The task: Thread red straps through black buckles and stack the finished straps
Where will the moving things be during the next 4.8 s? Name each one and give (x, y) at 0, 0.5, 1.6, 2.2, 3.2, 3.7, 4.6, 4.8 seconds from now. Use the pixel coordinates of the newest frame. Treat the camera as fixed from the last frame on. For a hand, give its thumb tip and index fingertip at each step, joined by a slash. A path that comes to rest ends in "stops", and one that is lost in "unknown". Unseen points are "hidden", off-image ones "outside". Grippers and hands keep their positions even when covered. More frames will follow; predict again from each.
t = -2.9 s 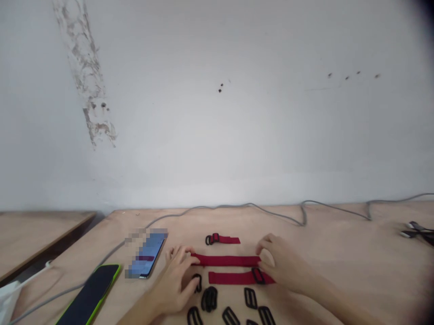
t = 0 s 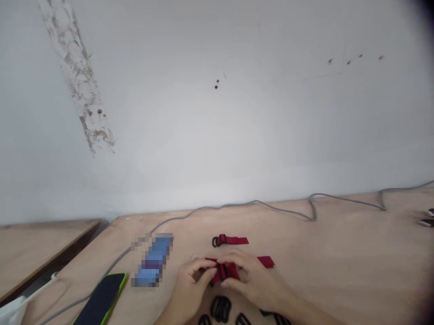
red strap with black slider: (224, 272) (225, 274) (217, 285) (221, 267) (218, 271) (219, 276) (231, 254) (229, 235)
black plastic buckle: hidden hidden hidden (223, 284) hidden hidden (214, 256) (213, 235)
left hand: (215, 268)/(219, 269) (215, 270)/(215, 271) (219, 288)/(225, 267) (216, 271)/(215, 258) (215, 268)/(218, 264) (221, 284)/(223, 262) (220, 261)/(224, 244) (217, 240)/(221, 234)
right hand: (224, 284)/(216, 264) (226, 285)/(218, 267) (222, 273)/(220, 276) (230, 262)/(235, 262) (224, 267)/(224, 281) (225, 268)/(226, 274) (236, 257)/(235, 257) (235, 240)/(233, 237)

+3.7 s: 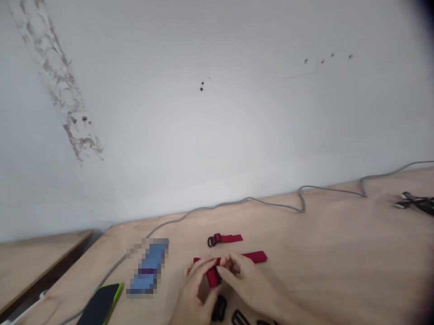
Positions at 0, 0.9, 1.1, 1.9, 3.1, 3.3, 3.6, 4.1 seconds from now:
red strap with black slider: (213, 276) (224, 253) (222, 234) (226, 238) stops
black plastic buckle: hidden (207, 257) (207, 236) (211, 241) stops
red strap: (231, 260) (231, 260) (231, 260) (228, 260) (210, 274) (211, 276) (210, 280) (211, 281)
black slider buckle: (257, 297) (257, 297) (257, 297) (257, 297) (242, 265) (237, 273) (230, 278) (223, 278)
left hand: (216, 284)/(217, 262) (214, 261)/(218, 244) (212, 240)/(216, 234) (200, 263)/(205, 254) (220, 279)/(224, 267) (221, 281)/(224, 271) (230, 293)/(228, 269) (225, 287)/(223, 269)
right hand: (219, 268)/(221, 274) (230, 255)/(229, 256) (229, 239)/(227, 236) (253, 259)/(251, 256) (239, 268)/(237, 265) (236, 265)/(231, 267) (232, 274)/(230, 272) (232, 276)/(230, 266)

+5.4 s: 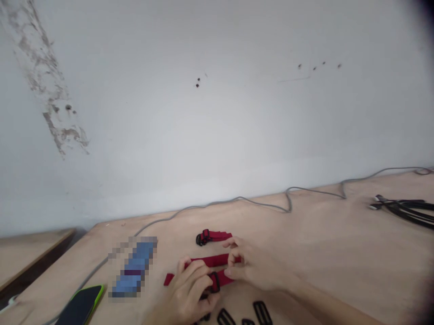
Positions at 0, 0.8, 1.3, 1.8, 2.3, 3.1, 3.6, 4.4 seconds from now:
red strap: (207, 281) (230, 282) (237, 284) (230, 283) (216, 286) (206, 281) (201, 280) (207, 266)
black slider buckle: (215, 282) hidden hidden hidden hidden (208, 280) (205, 277) (193, 273)
black plastic buckle: hidden (192, 281) (193, 277) (204, 289) (202, 285) hidden hidden (204, 280)
left hand: (210, 284)/(214, 286) (198, 289)/(198, 271) (194, 284)/(198, 266) (210, 304)/(211, 276) (193, 271)/(186, 291) (202, 276)/(199, 263) (201, 271)/(200, 266) (201, 275)/(199, 259)
right hand: (229, 273)/(232, 274) (211, 292)/(205, 285) (213, 297)/(206, 289) (210, 284)/(210, 289) (212, 280)/(211, 272) (204, 303)/(198, 278) (204, 291)/(196, 271) (218, 262)/(217, 253)

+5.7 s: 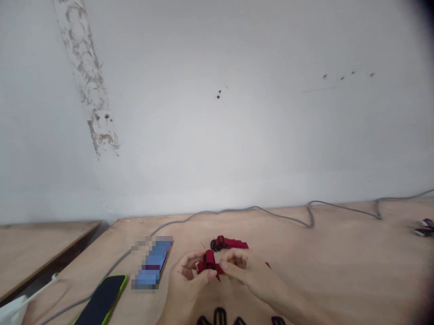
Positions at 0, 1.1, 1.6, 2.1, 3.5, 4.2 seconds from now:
red strap: (210, 264) (228, 267) (235, 241) (228, 234) (233, 241) (233, 241)
black slider buckle: (210, 265) (212, 268) (223, 239) (218, 231) (222, 238) (222, 238)
black plastic buckle: hidden hidden (217, 243) (212, 236) (217, 242) (217, 242)
red strap: (233, 268) (233, 268) (233, 268) (233, 268) (217, 275) (207, 277)
black slider buckle: hidden hidden hidden hidden outside (242, 275)
left hand: (214, 271)/(206, 255) (217, 278)/(215, 260) (214, 239)/(218, 238) (215, 238)/(218, 231) (224, 282)/(235, 276) (212, 280)/(217, 279)
right hand: (219, 260)/(221, 269) (232, 281)/(231, 266) (237, 238)/(240, 239) (230, 237)/(231, 236) (244, 280)/(245, 271) (239, 269)/(239, 269)

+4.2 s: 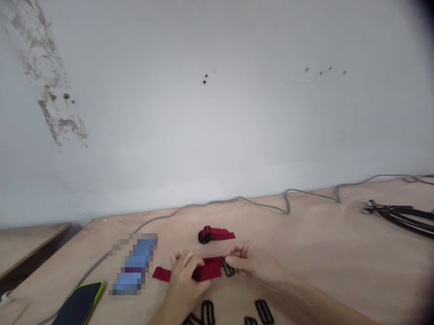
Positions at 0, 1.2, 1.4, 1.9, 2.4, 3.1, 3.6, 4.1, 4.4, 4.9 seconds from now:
red strap: (193, 272) (195, 277) (202, 280) (207, 283) (207, 282) (206, 281) (242, 277) (247, 276) stops
black slider buckle: (228, 267) (213, 275) (216, 279) (221, 288) (218, 284) (212, 279) (258, 271) (257, 266) (258, 264) hidden
black plastic buckle: (208, 312) (208, 312) (208, 312) (208, 312) (208, 312) (208, 312) (207, 300) (204, 293) (207, 291) (200, 291)
left hand: (198, 275)/(203, 274) (217, 284)/(218, 271) (216, 290)/(217, 276) (220, 297)/(220, 281) (217, 292)/(219, 277) (211, 291)/(211, 276) (204, 292)/(206, 273) (209, 300)/(206, 288) (204, 302)/(202, 287) (208, 293)/(200, 281)
right hand: (225, 262)/(225, 261) (219, 268)/(220, 263) (231, 283)/(223, 276) (223, 281)/(226, 281) (222, 276)/(221, 283) (231, 272)/(236, 273) (262, 258)/(256, 258) (224, 295)/(217, 285) (223, 284)/(219, 279) (222, 286)/(215, 277)

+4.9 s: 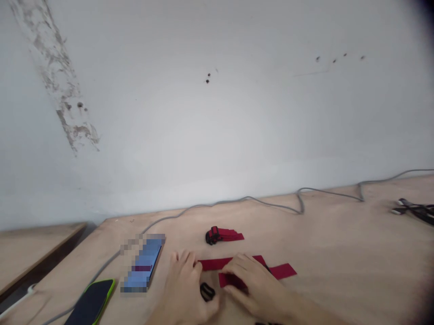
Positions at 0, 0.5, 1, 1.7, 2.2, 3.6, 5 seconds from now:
red strap: (256, 276) (254, 274) (253, 277) (252, 276) (250, 276) (225, 285) (230, 281)
black plastic buckle: (207, 292) (216, 275) (218, 277) (216, 278) (217, 275) hidden hidden
left hand: (216, 295)/(207, 281) (215, 285)/(214, 273) (217, 286)/(217, 274) (213, 291)/(218, 273) (216, 285)/(216, 277) (223, 275)/(218, 266) (222, 280)/(226, 273)
right hand: (230, 288)/(224, 278) (229, 283)/(224, 278) (230, 288)/(221, 284) (236, 291)/(218, 271) (233, 288)/(216, 268) (221, 306)/(221, 274) (229, 275)/(239, 282)

